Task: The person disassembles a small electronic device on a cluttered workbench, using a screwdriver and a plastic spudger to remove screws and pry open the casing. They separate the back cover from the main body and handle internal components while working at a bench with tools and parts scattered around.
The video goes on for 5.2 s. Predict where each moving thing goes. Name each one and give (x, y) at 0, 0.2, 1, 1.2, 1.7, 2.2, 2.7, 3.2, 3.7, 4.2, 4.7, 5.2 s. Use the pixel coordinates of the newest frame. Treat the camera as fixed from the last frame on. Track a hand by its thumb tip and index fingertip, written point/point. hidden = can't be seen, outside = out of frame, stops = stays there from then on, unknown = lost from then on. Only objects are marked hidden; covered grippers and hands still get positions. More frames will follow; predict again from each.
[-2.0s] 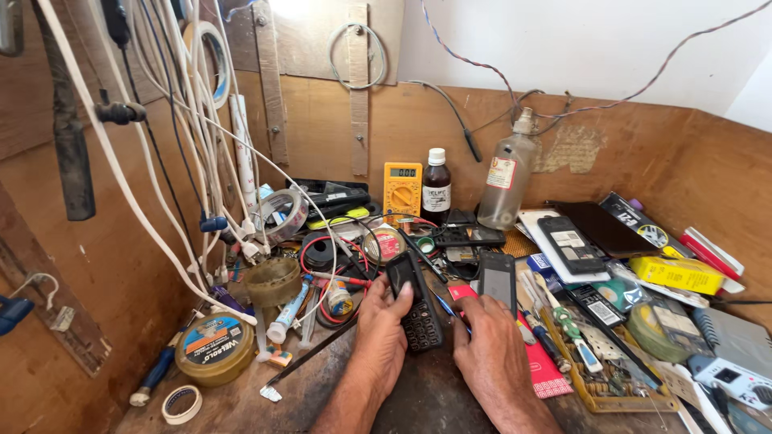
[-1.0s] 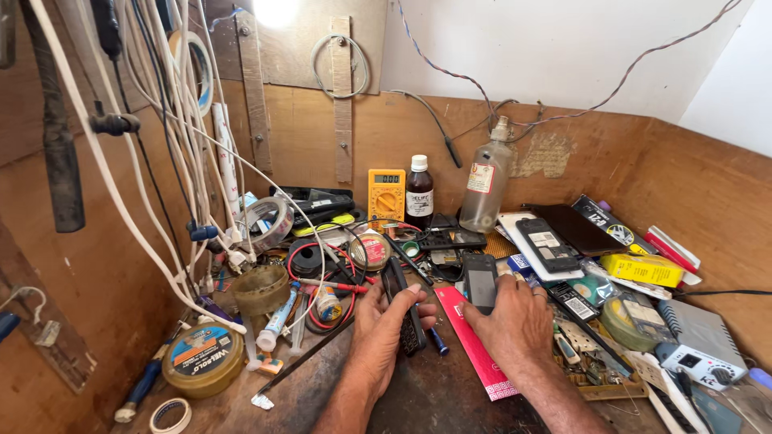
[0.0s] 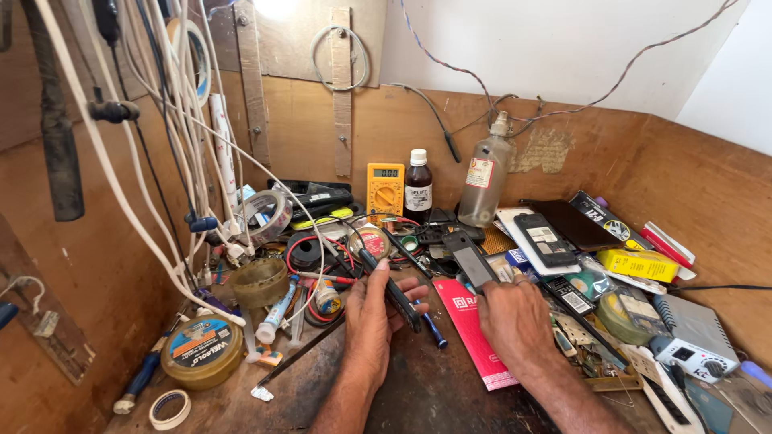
black keypad phone: (396, 293) (394, 292) (398, 293) (390, 291) (400, 289) (399, 292) (397, 296) (395, 297) (392, 299) (396, 301) (396, 284) (389, 272)
flat white-tipped pry tool: hidden hidden hidden (476, 306) (489, 294) (465, 318) (461, 310) (448, 323) (455, 312) (462, 301) (439, 281) (451, 300)
small blue screwdriver: (434, 329) (434, 329) (434, 329) (434, 329) (464, 289) (486, 303) (486, 303) (486, 303) (486, 303) hidden hidden hidden
left hand: (380, 262)/(394, 273) (380, 261)/(394, 273) (390, 264)/(393, 271) (383, 264)/(381, 266) (391, 264)/(388, 271) (398, 270)/(391, 265) (402, 276)/(374, 253) (404, 276)/(376, 248) (399, 277)/(375, 248) (399, 279)/(373, 249) (399, 261)/(373, 252) (389, 249)/(361, 242)
right hand: (487, 298)/(492, 295) (481, 299)/(485, 288) (517, 278)/(504, 287) (449, 320)/(478, 330) (481, 313)/(495, 318) (440, 337)/(472, 314) (460, 314)/(468, 315) (433, 324)/(434, 302) (427, 328)/(422, 301) (459, 305)/(457, 285) (435, 280)/(438, 270) (435, 294)/(437, 277)

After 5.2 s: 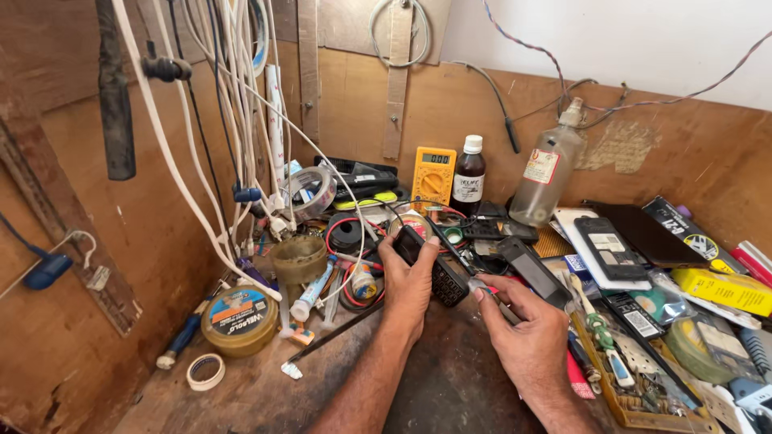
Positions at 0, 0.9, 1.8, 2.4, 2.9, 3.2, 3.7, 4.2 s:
flat white-tipped pry tool: (497, 304) (497, 312) (480, 298) (493, 305) (480, 300) (473, 293) (476, 292) (488, 311)
left hand: (433, 242)/(404, 231) (434, 244)/(403, 230) (436, 243)/(404, 229) (452, 265)/(408, 228) (452, 264)/(407, 228) (460, 274)/(410, 225) stops
right hand: (480, 295)/(483, 277) (477, 307)/(479, 289) (479, 300)/(478, 291) (474, 298)/(479, 281) (473, 298)/(476, 284) (473, 294)/(472, 284) (474, 295)/(473, 287) (480, 303)/(478, 295)

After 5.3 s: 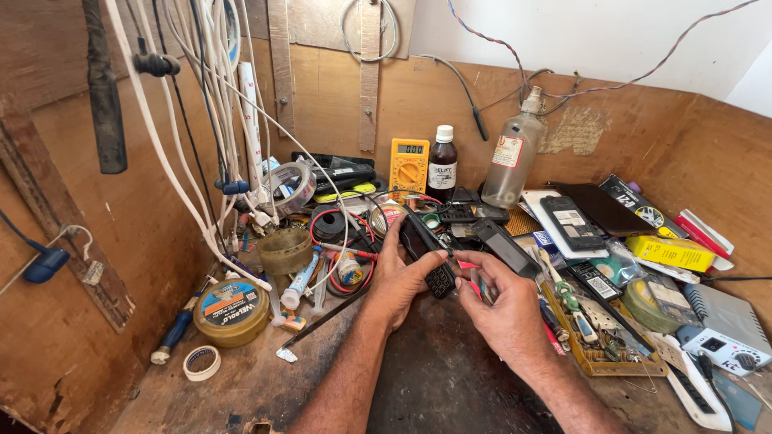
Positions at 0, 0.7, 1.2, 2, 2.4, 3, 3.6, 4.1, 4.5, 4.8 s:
flat white-tipped pry tool: (480, 286) (482, 289) (473, 278) (459, 262) (454, 256) (458, 260) (456, 260) (474, 281) (460, 257) (458, 258)
left hand: (440, 256)/(403, 215) (454, 275)/(408, 214) stops
right hand: (459, 284)/(458, 256) (461, 284)/(489, 233) (484, 257)/(475, 263) (459, 266)/(459, 254) (458, 266)/(457, 255) (457, 265)/(457, 254) (457, 265)/(460, 255) (459, 262)/(457, 259) stops

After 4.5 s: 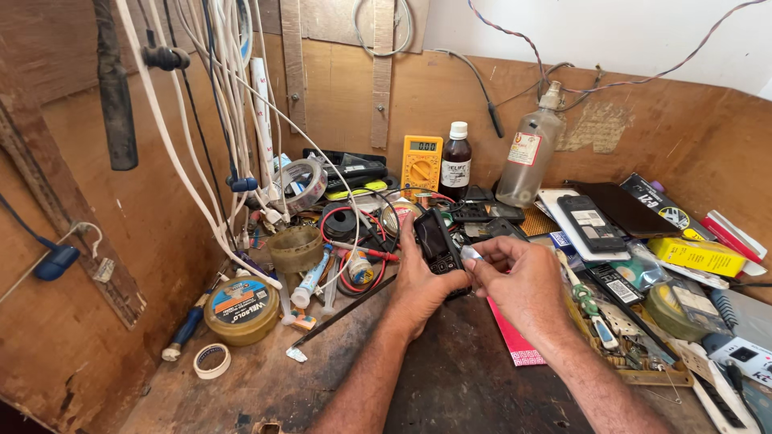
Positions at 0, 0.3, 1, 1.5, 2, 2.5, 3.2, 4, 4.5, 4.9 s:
flat white-tipped pry tool: (473, 257) (471, 258) (487, 285) (464, 258) (465, 253) (465, 248) (477, 268) (489, 290) (470, 274) (469, 278)
left hand: (470, 278)/(410, 211) (469, 281)/(411, 211) (466, 280)/(418, 213) (468, 277)/(415, 215) (466, 280)/(415, 215) (468, 284)/(415, 217) (470, 279)/(418, 217) (450, 262)/(405, 219) (451, 261)/(401, 224) (446, 259)/(400, 223)
right hand: (470, 262)/(471, 256) (469, 259)/(469, 257) (467, 261)/(465, 257) (464, 263)/(465, 250) (466, 255)/(467, 249) (465, 249)/(465, 251) (463, 254)/(463, 243) (480, 271)/(480, 267) (468, 279)/(470, 266) (459, 281)/(462, 271)

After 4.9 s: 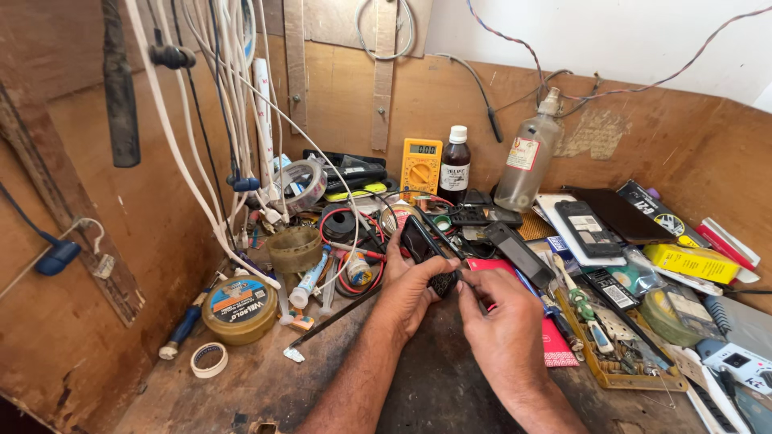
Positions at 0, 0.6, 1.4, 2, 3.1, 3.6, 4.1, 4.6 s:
black keypad phone: (429, 254) (426, 259) (435, 230) (439, 243) stops
flat white-tipped pry tool: (470, 283) (492, 292) (513, 275) (492, 274) (494, 293) (489, 290) (485, 295) (481, 292)
left hand: (448, 264)/(401, 227) (427, 238)/(430, 235) (445, 213)/(435, 201) (448, 231)/(429, 209) (464, 245)/(432, 202) (463, 236)/(433, 203) stops
right hand: (460, 286)/(463, 276) (488, 266)/(486, 262) (500, 259)/(503, 250) (479, 262)/(481, 251) (481, 285)/(482, 273) (480, 284)/(479, 274) (475, 281)/(472, 277) (473, 284)/(470, 277)

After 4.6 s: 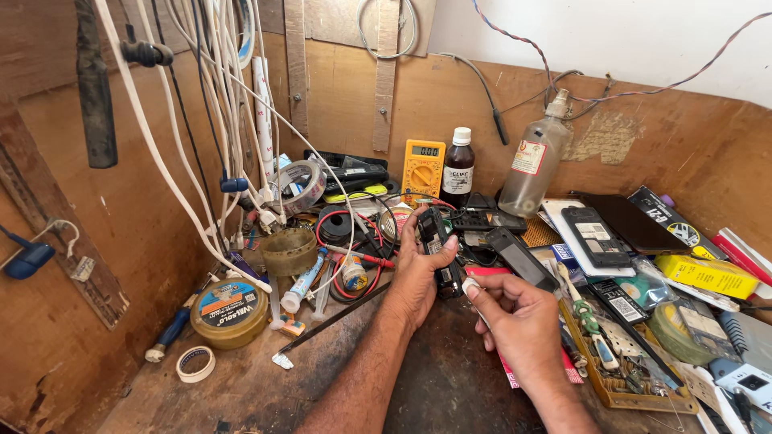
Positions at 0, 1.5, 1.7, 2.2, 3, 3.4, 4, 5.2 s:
flat white-tipped pry tool: (478, 300) (471, 261) (467, 259) (475, 273) (469, 262) (475, 261) (484, 259) (484, 275)
left hand: (457, 242)/(429, 204) (445, 231)/(431, 208) (444, 231)/(429, 209) (445, 232)/(429, 207) (450, 234)/(439, 209) (460, 239)/(435, 211) (422, 219)/(443, 227) (426, 221)/(436, 220)
right hand: (470, 292)/(467, 284) (469, 266)/(469, 256) (466, 260)/(467, 251) (466, 258)/(465, 255) (469, 263)/(470, 254) (470, 267)/(472, 255) (482, 267)/(485, 253) (476, 272)/(481, 260)

